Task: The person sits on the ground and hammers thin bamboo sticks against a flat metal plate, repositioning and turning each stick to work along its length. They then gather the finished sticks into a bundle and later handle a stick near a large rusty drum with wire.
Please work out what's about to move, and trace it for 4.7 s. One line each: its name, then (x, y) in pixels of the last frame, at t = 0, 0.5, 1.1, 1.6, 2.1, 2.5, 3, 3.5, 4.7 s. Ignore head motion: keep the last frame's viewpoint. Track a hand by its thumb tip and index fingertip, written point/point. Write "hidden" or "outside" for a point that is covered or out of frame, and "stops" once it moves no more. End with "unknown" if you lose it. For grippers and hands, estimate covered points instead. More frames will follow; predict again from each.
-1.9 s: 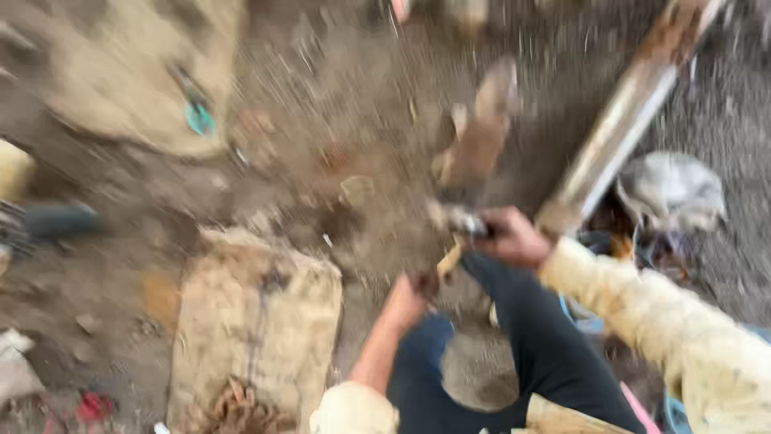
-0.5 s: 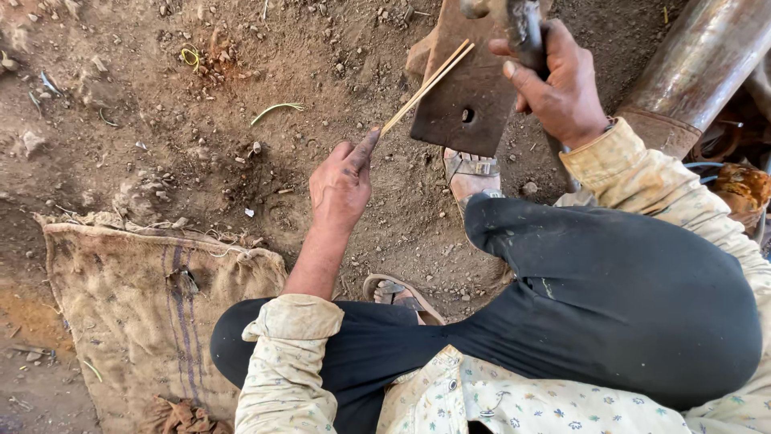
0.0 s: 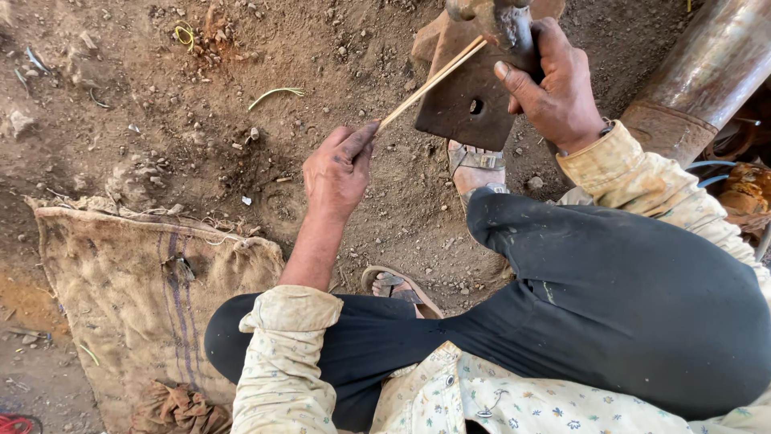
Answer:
ball-peen hammer: (520, 48) (540, 80) (543, 76) (557, 80) (564, 81) (542, 76) (544, 75) (549, 76) (571, 93)
split bamboo sticks: (398, 112) (391, 108) (392, 115) (401, 122) (419, 119) (437, 106) (455, 94) (467, 86) (462, 91)
left hand: (371, 144)/(377, 123) (358, 145)/(375, 112) (364, 148)/(381, 121) (375, 154)/(396, 123) (393, 151)/(413, 120) (399, 148)/(428, 113) (423, 131)/(445, 96) (432, 119)/(458, 86) (404, 136)/(414, 114)
right hand: (504, 67)/(515, 45) (527, 104)/(562, 40) (538, 92)/(547, 40) (539, 100)/(550, 53) (562, 93)/(555, 66) (558, 102)/(555, 64) (559, 102)/(566, 61) (561, 106)/(568, 73) (557, 117)/(583, 88)

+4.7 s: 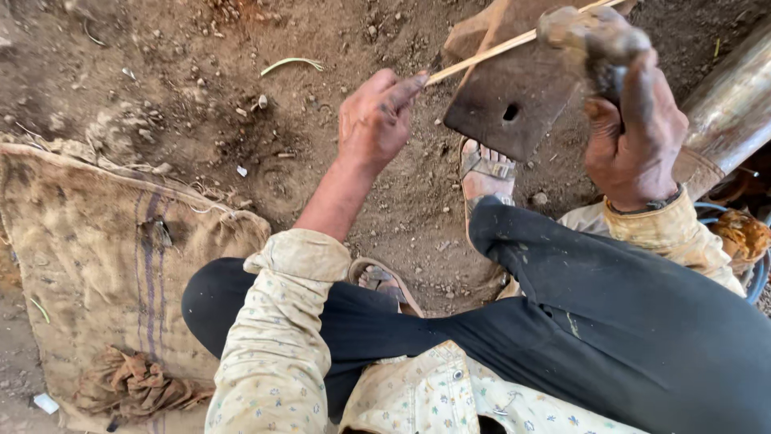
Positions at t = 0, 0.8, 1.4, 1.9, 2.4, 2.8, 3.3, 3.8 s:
ball-peen hammer: (606, 66) (589, 65) (561, 58) (551, 59) (645, 93) (617, 113) (547, 162) (659, 62)
split bamboo sticks: (482, 57) (507, 47) (520, 41) (528, 37) (572, 47) (582, 55) (452, 103) (411, 88)
left hand: (409, 99)/(425, 74) (435, 87)/(451, 63) (468, 66)/(480, 48) (470, 64)/(483, 44) (543, 96)/(537, 89) (546, 140)/(546, 129) (463, 125)/(496, 119) (400, 102)/(418, 82)
right hand: (581, 98)/(626, 57) (591, 87)/(617, 55) (585, 93)/(603, 50) (574, 96)/(589, 48) (601, 100)/(619, 73) (567, 129)/(581, 109) (534, 187)/(531, 157) (621, 84)/(657, 33)

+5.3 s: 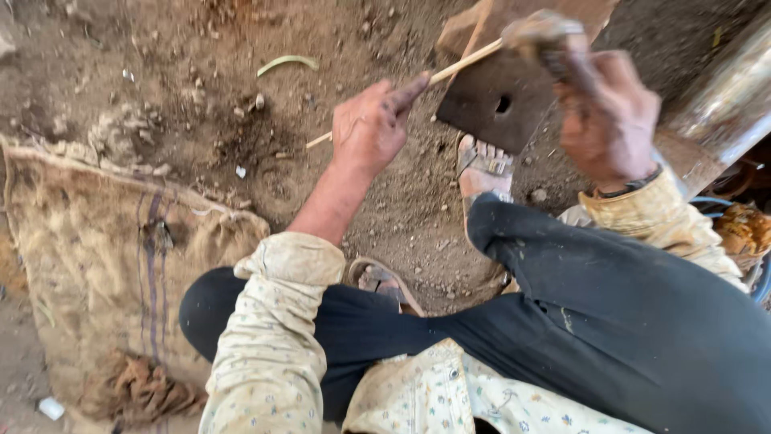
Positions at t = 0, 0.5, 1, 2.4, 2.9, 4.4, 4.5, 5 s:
ball-peen hammer: (560, 54) (578, 55) (577, 59) (584, 111) (539, 50) hidden hidden hidden
split bamboo sticks: (424, 83) (446, 72) (467, 60) (370, 96) (326, 167) outside outside outside
left hand: (409, 103)/(428, 75) (431, 89)/(451, 59) (458, 69)/(474, 45) (353, 127)/(356, 98) (310, 203)/(310, 171) outside outside outside
right hand: (588, 85)/(586, 49) (591, 84)/(599, 51) (590, 79)/(594, 57) (556, 101)/(528, 68) (549, 84)/(536, 54) outside outside outside

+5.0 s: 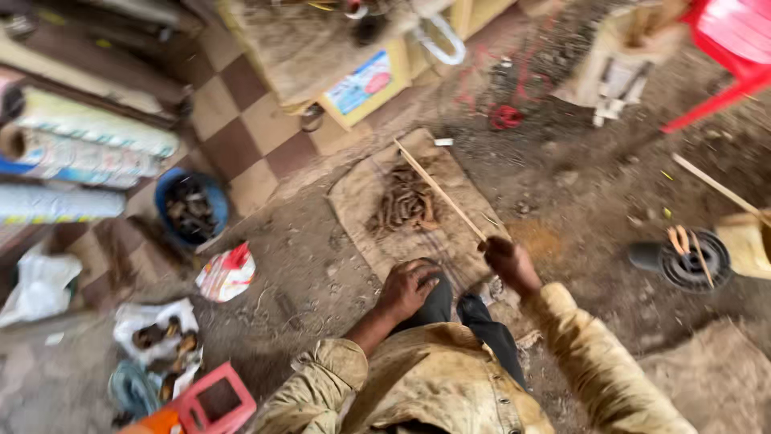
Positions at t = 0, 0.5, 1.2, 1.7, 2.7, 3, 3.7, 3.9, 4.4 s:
split bamboo sticks: (443, 195) (303, 57) stops
pair of thin bamboo sticks: hidden hidden hidden hidden hidden (636, 69) (624, 50) (588, 63) (561, 103)
left hand: (436, 283)/(436, 271) (374, 271)/(371, 259) (395, 188)/(398, 176) (547, 139)/(549, 131) (553, 178)/(552, 172) (551, 179)/(548, 173) (615, 48)/(623, 60) (589, 60)/(595, 66) (563, 101)/(570, 108)
right hand: (483, 243)/(477, 249) (344, 90)/(342, 102) (533, 141)/(534, 150) (632, 78)/(632, 79) (610, 76)/(611, 71) (608, 73)/(608, 70) (654, 66)/(645, 53) (635, 65)/(623, 60) (610, 71)/(609, 67)

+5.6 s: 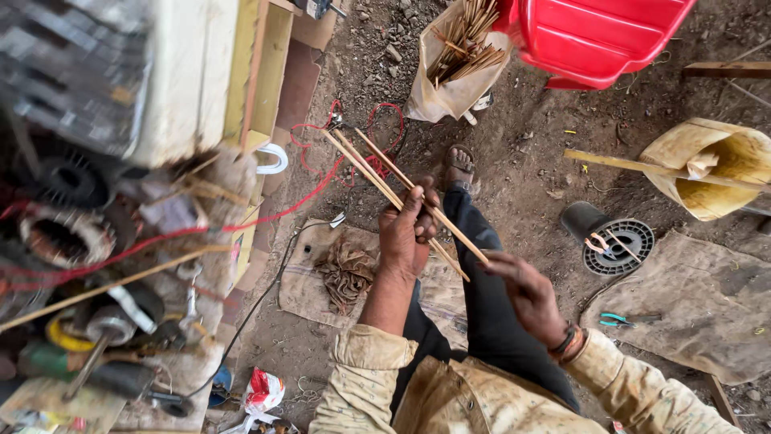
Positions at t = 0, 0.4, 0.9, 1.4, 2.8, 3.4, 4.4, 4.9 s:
pair of thin bamboo sticks: (398, 205) (328, 327) (286, 411) outside outside outside outside outside
pair of thin bamboo sticks: (424, 199) outside outside outside outside outside outside outside
left hand: (415, 191)/(426, 183) (371, 337)/(383, 329) (304, 433)/(319, 412) outside outside outside outside outside
right hand: (503, 282)/(484, 267) (451, 412)/(436, 362) outside outside outside outside outside outside

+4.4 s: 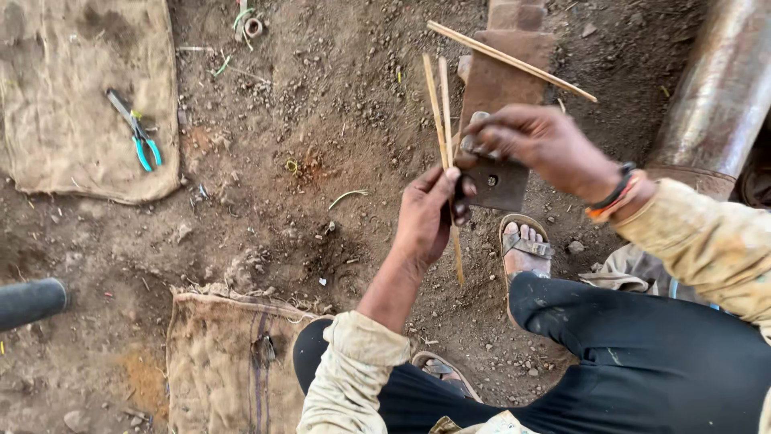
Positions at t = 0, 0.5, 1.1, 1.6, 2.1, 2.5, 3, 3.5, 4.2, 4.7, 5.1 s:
pair of thin bamboo sticks: (448, 166) (464, 191) (439, 231) (440, 214) (456, 226) (460, 230) (458, 240) (464, 243) (470, 252) (467, 227) (460, 218)
left hand: (453, 170)/(468, 163) (464, 202)/(479, 190) (425, 214)/(448, 199) (440, 224)/(450, 215) (463, 229)/(468, 228) (469, 232)/(470, 232) (469, 248)/(471, 244) (474, 250)/(472, 244) (451, 221)/(452, 219) (452, 207)/(453, 204) (445, 211)/(453, 204)
right hand: (495, 136)/(479, 132) (472, 171)/(461, 168) (467, 172)/(461, 168) (445, 189)/(440, 184) (445, 209)/(444, 204) (452, 205)/(445, 192) (451, 191)/(429, 150) (451, 194)/(440, 164) (454, 202)/(443, 193) (455, 175)/(450, 159) (447, 173)/(434, 161)

